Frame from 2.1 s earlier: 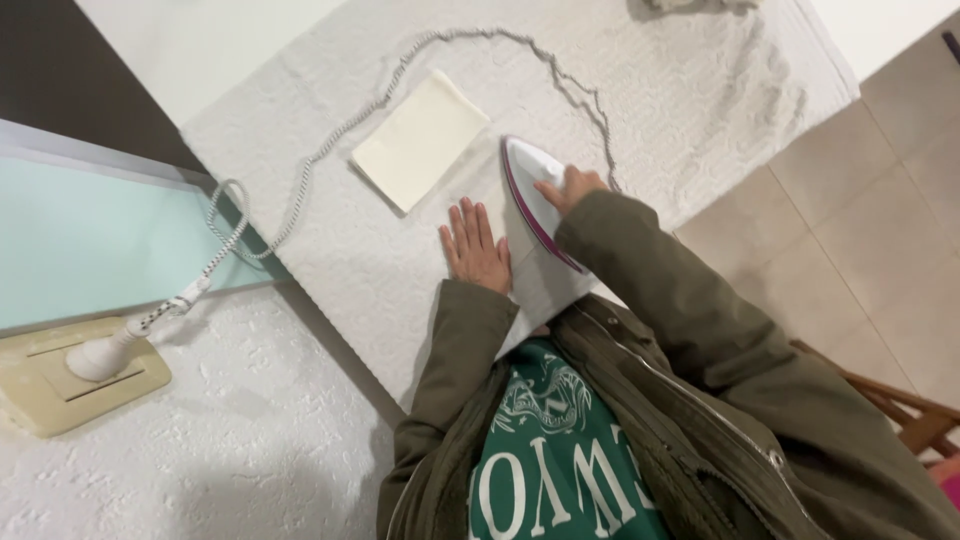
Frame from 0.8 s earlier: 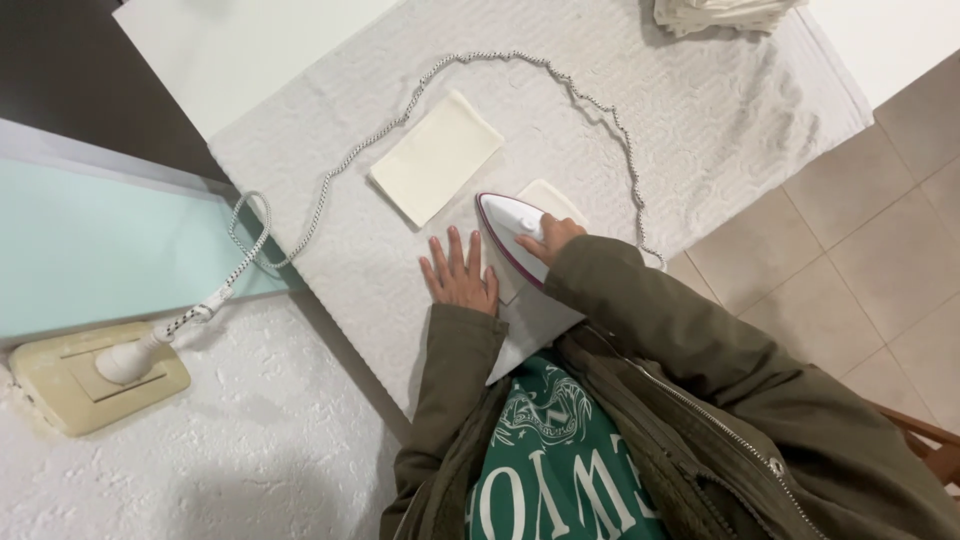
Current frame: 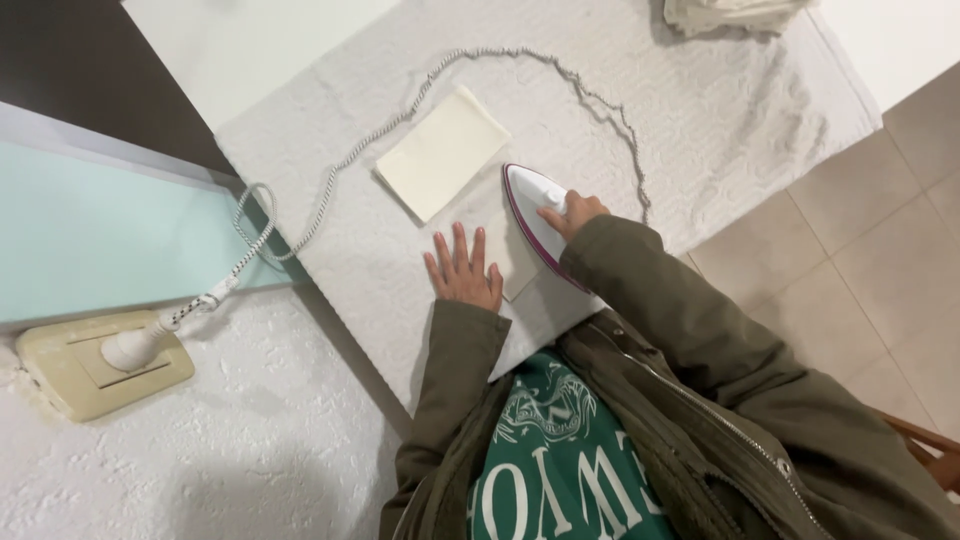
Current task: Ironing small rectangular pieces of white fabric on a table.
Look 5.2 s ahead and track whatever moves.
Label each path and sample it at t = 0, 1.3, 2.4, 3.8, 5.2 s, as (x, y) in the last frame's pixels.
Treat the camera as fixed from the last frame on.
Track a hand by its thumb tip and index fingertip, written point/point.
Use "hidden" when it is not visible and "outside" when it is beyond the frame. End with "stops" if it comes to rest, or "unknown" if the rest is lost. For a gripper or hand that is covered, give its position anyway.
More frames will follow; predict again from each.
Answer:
white and magenta iron: (543, 214) (565, 207) (534, 246) (511, 228) (592, 190)
small white fabric rectangle: (514, 243) (514, 243) (514, 243) (514, 243) (534, 235)
left hand: (493, 264)/(478, 225) (522, 245)/(508, 205) (452, 265)/(426, 236) (485, 268)/(462, 232) (512, 223)/(495, 203)
right hand: (538, 204)/(565, 201) (557, 196)/(586, 198) (539, 250)/(563, 240) (511, 235)/(538, 224) (585, 182)/(616, 175)

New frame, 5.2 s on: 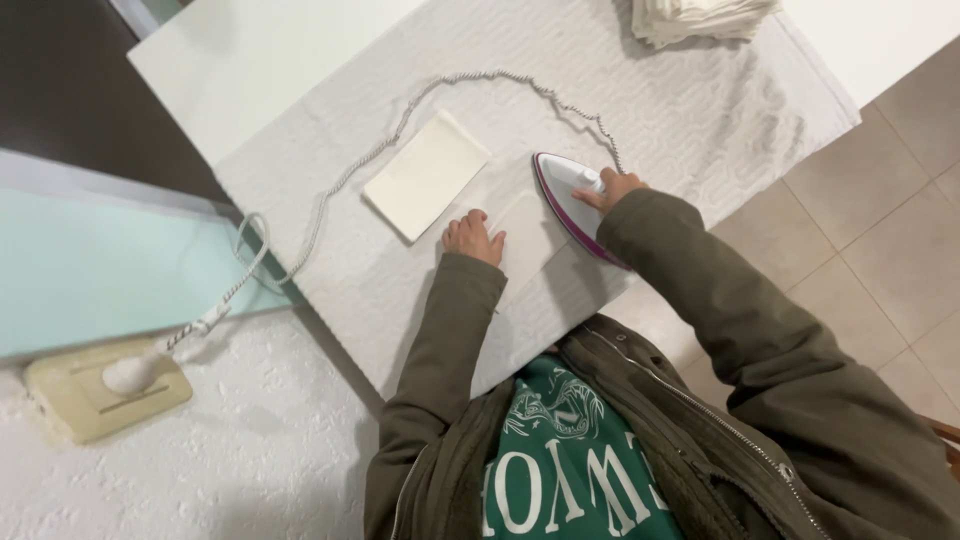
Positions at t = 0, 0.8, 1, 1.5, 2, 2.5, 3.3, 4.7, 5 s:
white and magenta iron: (579, 201) (616, 185) (616, 185) (600, 178) (542, 226) (518, 231) (487, 265) (484, 270) (491, 263)
small white fabric rectangle: (519, 245) (548, 202) (536, 206) (497, 248) (479, 275) (467, 285) (464, 274) stops
left hand: (502, 235)/(484, 216) (507, 194)/(510, 181) (487, 227)/(493, 221) (464, 265)/(453, 251) (464, 262)/(458, 268) (461, 263)/(461, 272) (430, 280)/(428, 284) (439, 282)/(436, 291) (457, 278)/(451, 280)
right hand: (572, 193)/(602, 185) (554, 212)/(559, 196) (546, 246)/(542, 235) (609, 162)/(628, 141) (540, 217)/(567, 210) (521, 235)/(547, 221) (500, 272)/(526, 257) (497, 276)/(527, 257) (505, 266)/(536, 250)

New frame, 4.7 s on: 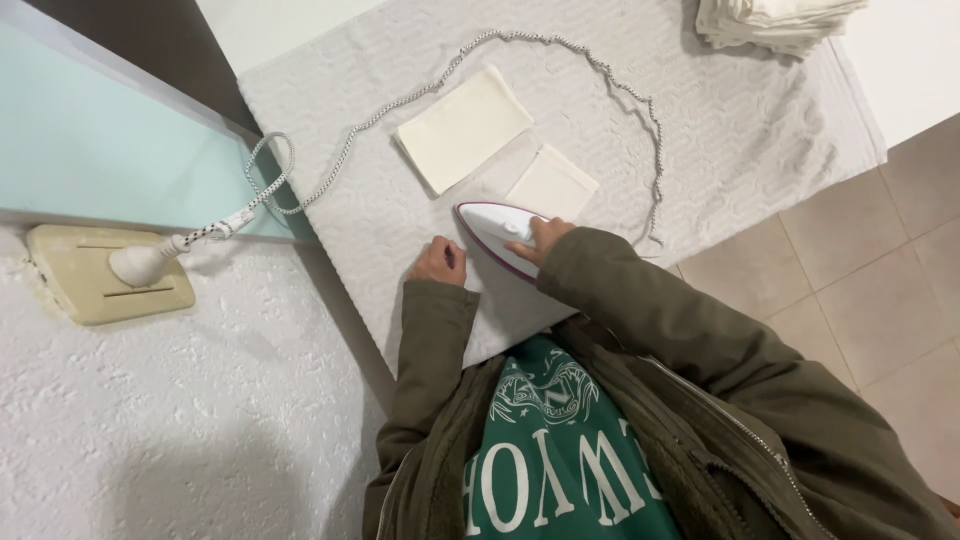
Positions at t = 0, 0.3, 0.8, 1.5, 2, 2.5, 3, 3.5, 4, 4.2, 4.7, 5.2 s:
white and magenta iron: (506, 237) (516, 230) (541, 203) (606, 174) (641, 156) stops
small white fabric rectangle: (546, 192) (546, 192) (546, 192) (546, 192) (542, 218) (506, 168) (490, 127) (479, 133) (451, 135) stops
small white fabric rectangle: outside outside outside outside outside outside outside outside outside (640, 105) (511, 228) (509, 235)
left hand: (454, 244)/(449, 253) (474, 243)/(467, 243) (489, 245)/(481, 239) (499, 237)/(478, 220) (508, 242)/(487, 229) (475, 207)/(465, 204) (427, 141)/(419, 129) (431, 167)/(420, 155) (469, 179)/(453, 154) (506, 191)/(480, 145) (472, 238)/(458, 218) (479, 268)/(471, 241)
right hand: (511, 249)/(543, 236) (522, 239)/(554, 229) (546, 228)/(574, 209) (604, 159)/(638, 159) (545, 195)/(526, 175) (550, 172)/(532, 153) (526, 85)/(521, 59) outside outside (691, 94)/(688, 87) (556, 203)/(567, 195) (559, 228)/(569, 215)

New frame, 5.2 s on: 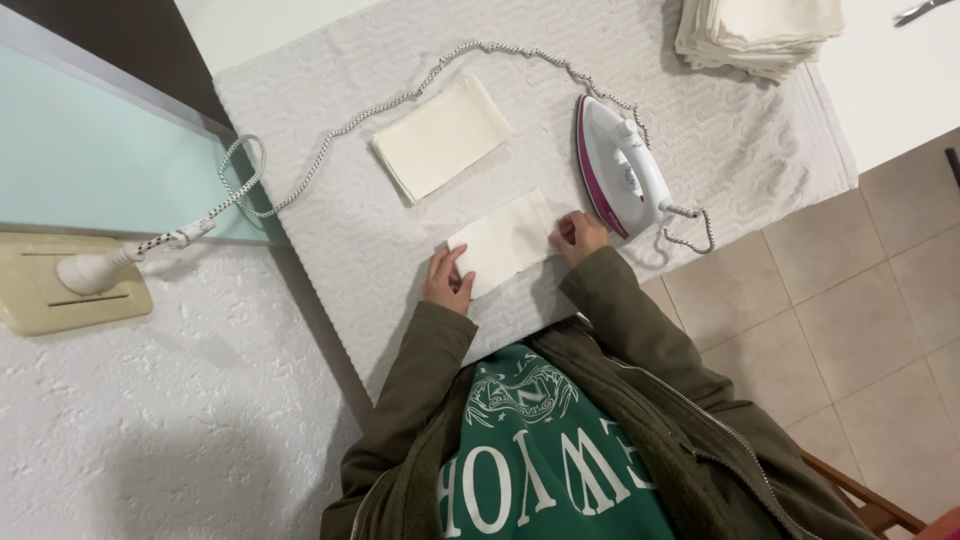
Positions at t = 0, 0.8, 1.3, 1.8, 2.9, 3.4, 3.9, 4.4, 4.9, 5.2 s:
white and magenta iron: (619, 168) (619, 168) (619, 168) (619, 168) (619, 168) (619, 168) (602, 196) (532, 235) (509, 244) (501, 251)
small white fabric rectangle: (502, 243) (503, 240) (504, 237) (510, 241) (517, 261) (523, 246) stops
left hand: (472, 276)/(465, 249) (520, 267)/(530, 233) (523, 268)/(528, 231) (533, 249)/(549, 223) (484, 272)/(463, 252) (488, 285)/(467, 244) (482, 288)/(459, 240) (481, 284)/(455, 234) (476, 281)/(453, 238) (442, 272)/(439, 242)
right hand: (553, 237)/(562, 225) (539, 223)/(550, 212) (544, 218)/(552, 211) (591, 210)/(593, 197) (500, 247)/(509, 199) (529, 226)/(543, 170) (599, 184)/(621, 175) (534, 241)/(556, 227) (513, 252)/(535, 239) (506, 262)/(527, 245)

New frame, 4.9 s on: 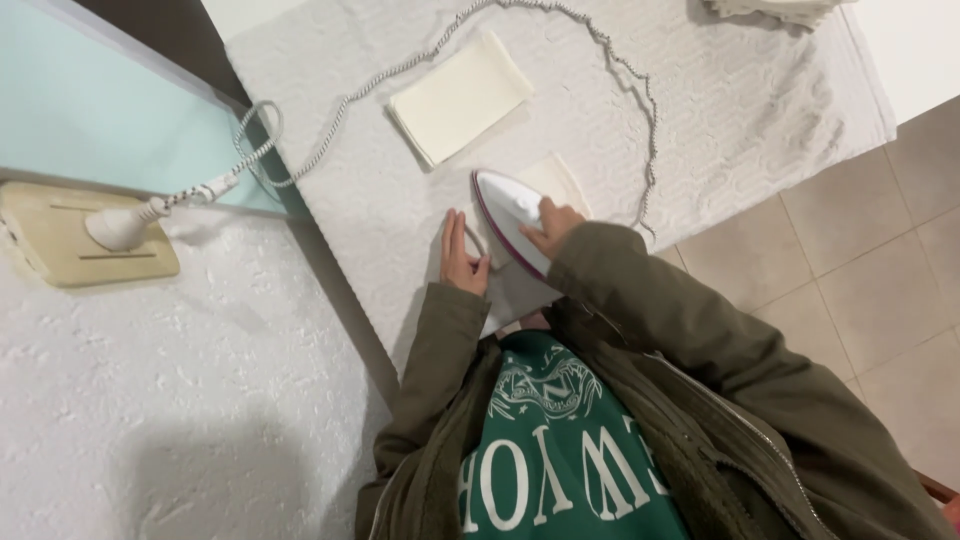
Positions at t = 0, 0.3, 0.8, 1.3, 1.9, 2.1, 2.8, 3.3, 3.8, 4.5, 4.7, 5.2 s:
white and magenta iron: (516, 219) (508, 226) (497, 222) (490, 218) (494, 222) (506, 235) (495, 227) (505, 237) stops
left hand: (482, 257)/(459, 212) (448, 248)/(445, 217) (446, 248)/(453, 222) (457, 249)/(447, 213) stops
right hand: (520, 227)/(542, 214) (513, 237)/(535, 220) (507, 237)/(530, 223) (498, 233)/(522, 222) (504, 236)/(528, 225) (513, 245)/(535, 232) stops

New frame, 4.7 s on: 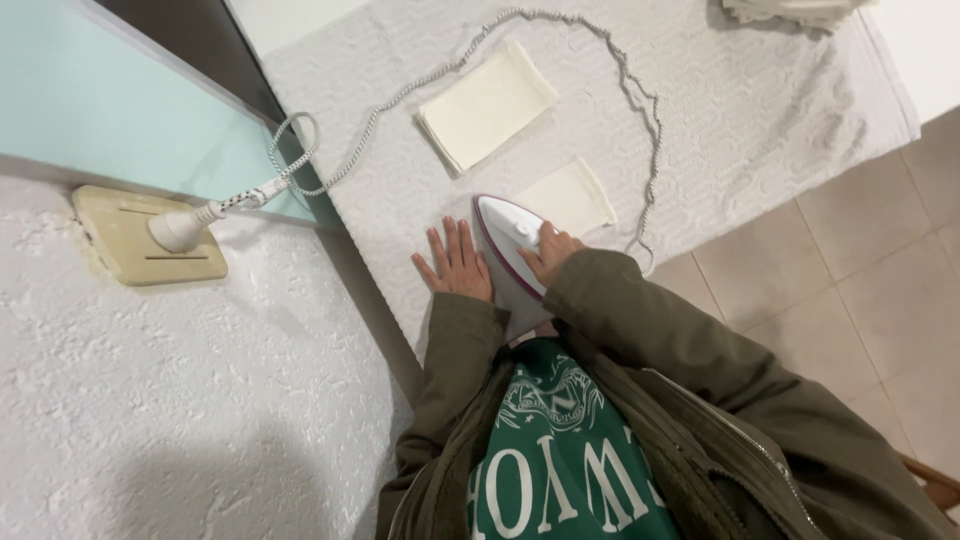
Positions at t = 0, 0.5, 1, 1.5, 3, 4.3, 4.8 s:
white and magenta iron: (516, 240) (520, 244) (520, 243) (518, 241) (551, 207) (576, 193) (588, 209)
left hand: (478, 254)/(461, 221) (478, 254)/(460, 221) (479, 254)/(461, 220) (477, 253)/(459, 220) (518, 232)/(502, 192) (521, 229)/(506, 191) (545, 214)/(543, 175)
right hand: (522, 250)/(547, 241) (525, 251)/(548, 242) (526, 252)/(551, 243) (524, 250)/(549, 239) (556, 214)/(580, 214) (581, 195)/(607, 194) (592, 212)/(617, 210)

